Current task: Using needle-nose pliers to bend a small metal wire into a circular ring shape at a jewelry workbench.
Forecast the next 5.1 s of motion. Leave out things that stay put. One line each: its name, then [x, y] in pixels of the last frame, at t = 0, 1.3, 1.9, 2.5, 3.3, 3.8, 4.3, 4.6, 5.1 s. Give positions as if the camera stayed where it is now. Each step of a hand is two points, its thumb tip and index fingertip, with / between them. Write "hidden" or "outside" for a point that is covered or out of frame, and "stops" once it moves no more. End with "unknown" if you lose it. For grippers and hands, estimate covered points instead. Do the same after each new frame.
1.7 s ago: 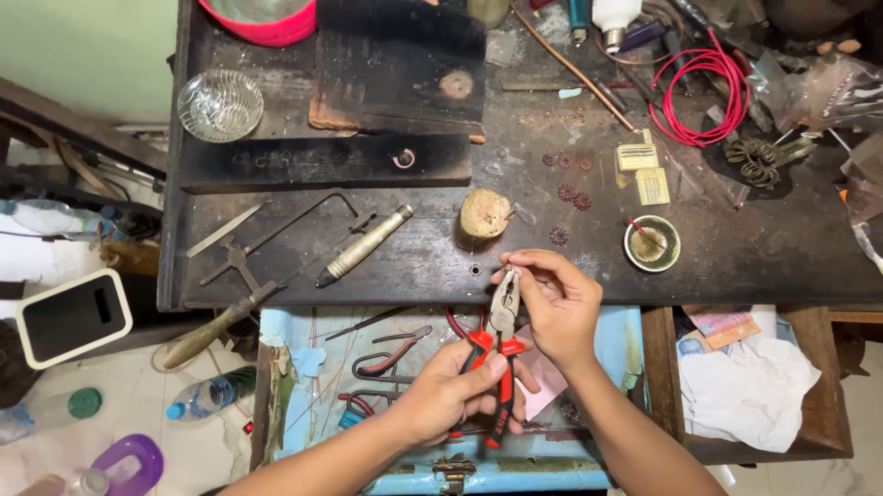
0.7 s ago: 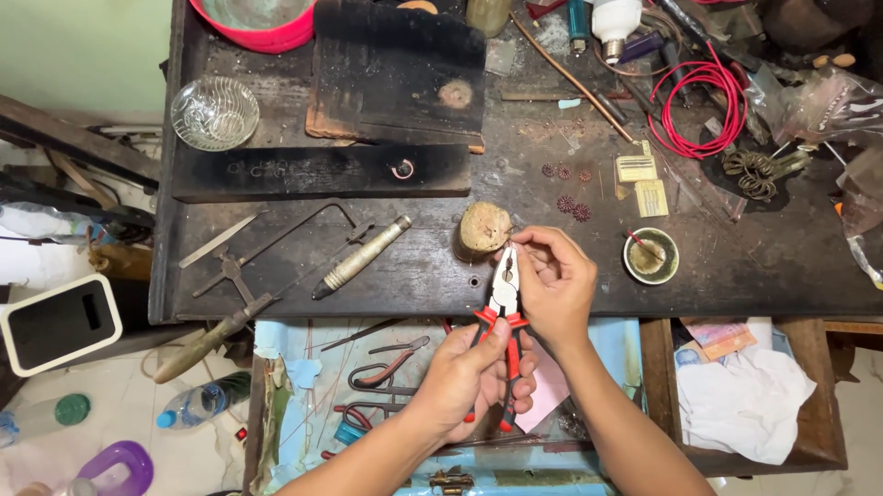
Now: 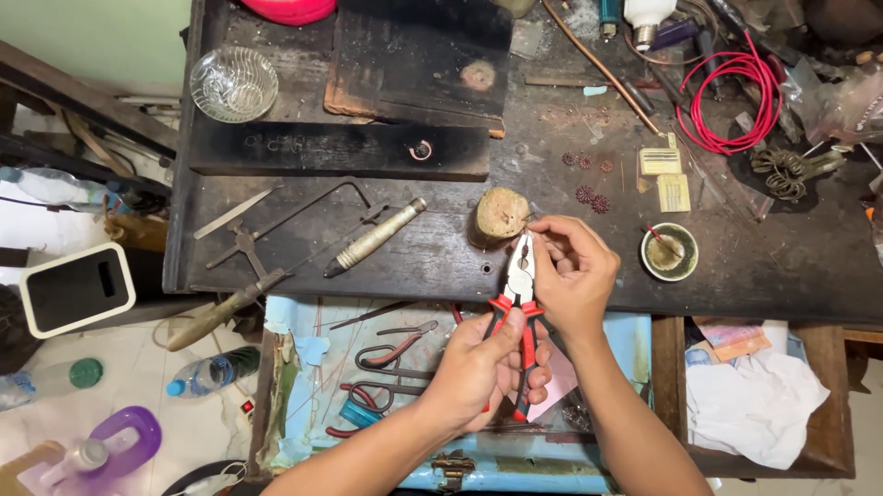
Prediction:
red and black combination pliers: [515, 317] [514, 321] [513, 325] [511, 319] [509, 318] [505, 320] [512, 337] [512, 327] [510, 317]
left hand: [521, 308]/[540, 339] [521, 313]/[540, 344] [521, 326]/[547, 338] [519, 318]/[542, 335] [518, 310]/[532, 339] [508, 320]/[535, 339] [522, 341]/[555, 344] [521, 334]/[555, 334] [520, 323]/[553, 326]

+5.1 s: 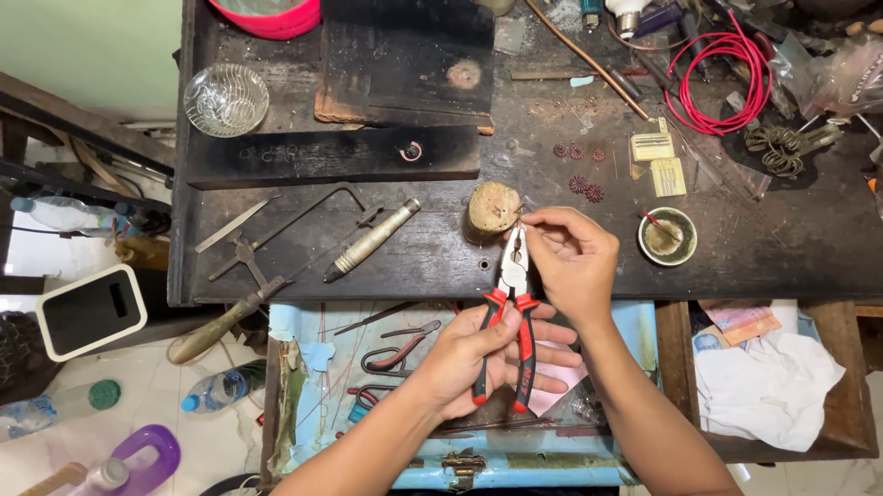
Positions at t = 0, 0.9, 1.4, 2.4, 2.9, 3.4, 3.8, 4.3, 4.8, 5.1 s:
red and black combination pliers: [509, 310] [513, 306] [513, 305] [511, 306] [519, 318] [515, 311] [513, 308] [512, 310] [506, 313] [508, 334]
left hand: [518, 315]/[553, 317] [522, 301]/[540, 323] [523, 294]/[541, 321] [516, 299]/[545, 324] [528, 319]/[565, 322] [526, 313]/[561, 318] [522, 308]/[552, 320] [521, 300]/[537, 327] [509, 306]/[538, 327] [516, 338]/[545, 344]
right hand: [529, 226]/[526, 222] [537, 232]/[532, 218] [533, 233]/[537, 236] [533, 231]/[529, 223] stops

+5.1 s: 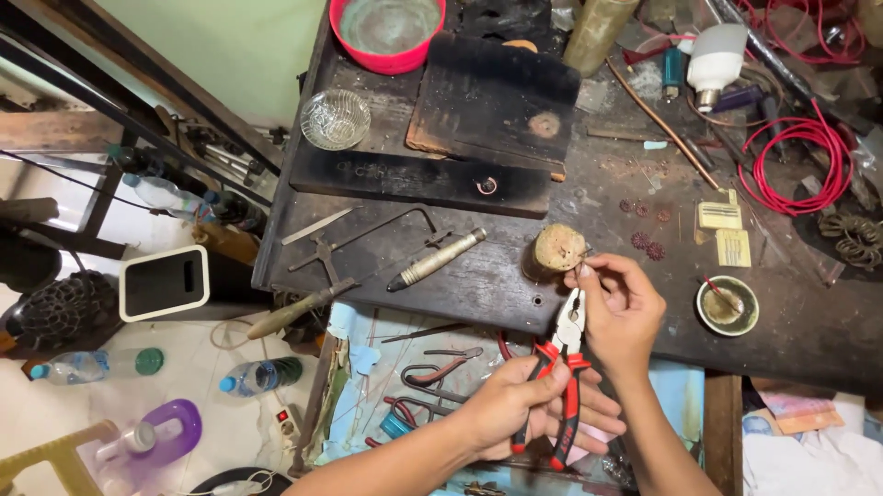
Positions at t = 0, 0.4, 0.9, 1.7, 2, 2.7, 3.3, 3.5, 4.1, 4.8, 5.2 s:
red and black combination pliers: [560, 366] [511, 357] [457, 338] [466, 336] [467, 336] [465, 337] [466, 336] [471, 340] [463, 338] stops
small copper wire ring: [579, 269] [545, 280] [447, 250] [461, 254] stops
left hand: [569, 371]/[595, 384] [517, 376]/[545, 373] [465, 345]/[501, 344] [476, 344]/[505, 349] [477, 343]/[507, 351] [473, 343]/[507, 359] [476, 343]/[510, 356] [481, 349]/[513, 353] [475, 345]/[506, 352] stops
right hand: [586, 268]/[589, 264] [554, 285]/[548, 277] [452, 240]/[446, 234] [465, 252]/[459, 248] [468, 254]/[462, 248] [470, 257]/[462, 252] [470, 256]/[462, 251] [468, 256]/[462, 248] [471, 255]/[461, 239] stops

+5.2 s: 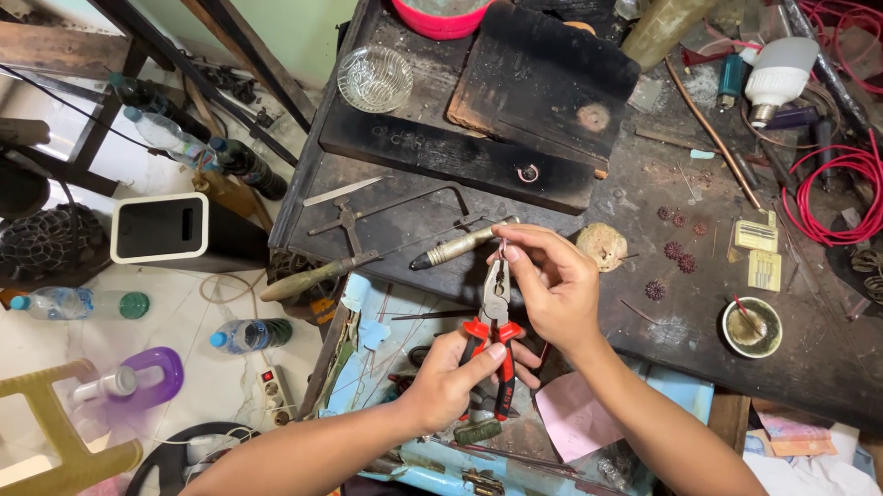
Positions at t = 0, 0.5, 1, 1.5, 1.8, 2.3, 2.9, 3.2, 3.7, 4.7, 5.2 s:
red and black combination pliers: [493, 336] [495, 339] [493, 338] [493, 339] [492, 339] [491, 341] [501, 353] [553, 369] [598, 354] [596, 351] [596, 367]
small copper wire ring: [502, 247] [502, 253] [503, 256] [504, 256] [503, 258] [504, 258] [518, 270] [588, 287] [631, 277] stops
left hand: [505, 344]/[528, 352] [506, 347]/[528, 356] [507, 346]/[530, 358] [507, 347]/[528, 359] [504, 346]/[527, 343] [500, 344]/[525, 350] [522, 369]/[529, 378] [581, 395]/[560, 412] [627, 377]/[603, 387] [621, 368]/[605, 382] [614, 383]/[632, 391]
right hand: [510, 249]/[501, 236] [509, 251]/[503, 242] [509, 252]/[501, 246] [512, 251]/[500, 247] [511, 252]/[499, 246] [509, 255]/[500, 249] [524, 271]/[521, 264] [591, 287]/[589, 282] [630, 280]/[632, 276] stops

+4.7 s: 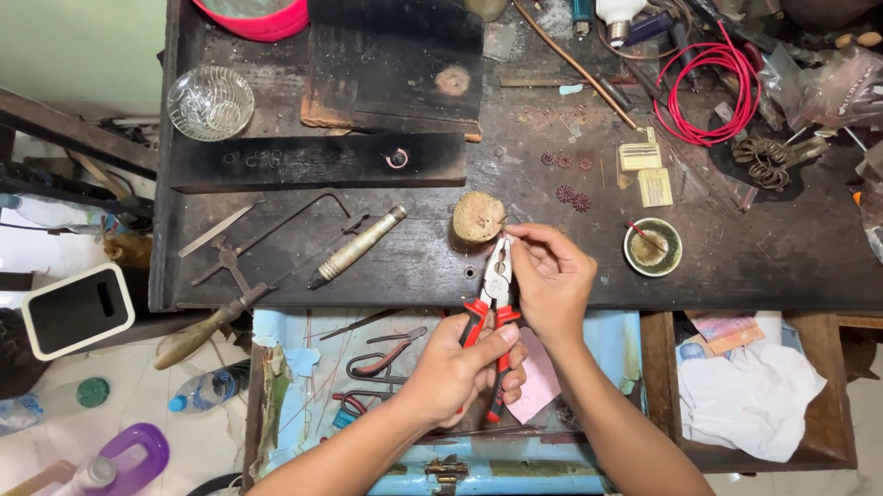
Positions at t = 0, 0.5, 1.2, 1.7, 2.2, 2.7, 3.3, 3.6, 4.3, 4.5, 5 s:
red and black combination pliers: [491, 321] [494, 337] [490, 328] [489, 324] [486, 325] [490, 354] [484, 346] [482, 344] [487, 353] stops
small copper wire ring: [506, 236] [504, 239] [505, 235] [503, 236] [504, 236] [522, 242] [522, 246] [512, 235] [519, 250] [515, 255] [512, 257]
left hand: [517, 330]/[506, 348] [508, 348]/[538, 348] [505, 335]/[528, 340] [506, 333]/[531, 336] [500, 320]/[517, 346] [501, 363]/[528, 359] [497, 356]/[526, 347] [494, 356]/[525, 344] [497, 370]/[525, 359] [499, 370]/[523, 365] [502, 368]/[529, 357]
right hand: [515, 239]/[509, 233] [509, 239]/[510, 235] [511, 237]/[510, 232] [512, 237]/[509, 233] [513, 238]/[509, 234] [527, 244]/[524, 232] [530, 248]/[522, 234] [527, 252]/[525, 226] [524, 252]/[522, 241] [519, 253]/[521, 243] [514, 256]/[512, 244]

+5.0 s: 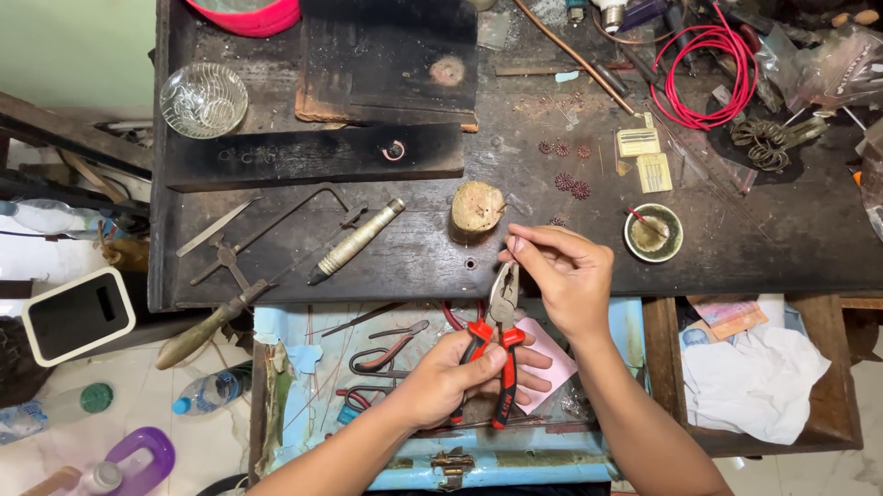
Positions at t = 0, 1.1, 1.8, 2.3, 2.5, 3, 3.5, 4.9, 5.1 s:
red and black combination pliers: [495, 339] [474, 335] [441, 344] [350, 348] [341, 351] stops
small copper wire ring: [512, 244] [493, 248] [522, 230] [522, 229] [519, 232] [513, 234] [505, 244] [496, 252] [503, 241]
small pliers with dark reddish curved handles: [392, 346] [392, 346] [392, 346] [392, 346] [392, 346] [390, 340] hidden [434, 344] [415, 372]
left hand: [504, 355]/[530, 344] [488, 343]/[517, 348] [443, 359]/[450, 342] [351, 376]/[342, 328] [394, 355]/[393, 320] [385, 334]/[391, 338] [405, 342]/[402, 338] [453, 343]/[459, 336] [413, 373]/[408, 369]
right hand: [514, 242]/[512, 231] [499, 257]/[497, 233] [527, 237]/[526, 210] [527, 234]/[525, 208] [529, 236]/[521, 212] [508, 250]/[518, 212] [499, 264]/[515, 213] [501, 271]/[508, 222] [509, 261]/[516, 217]

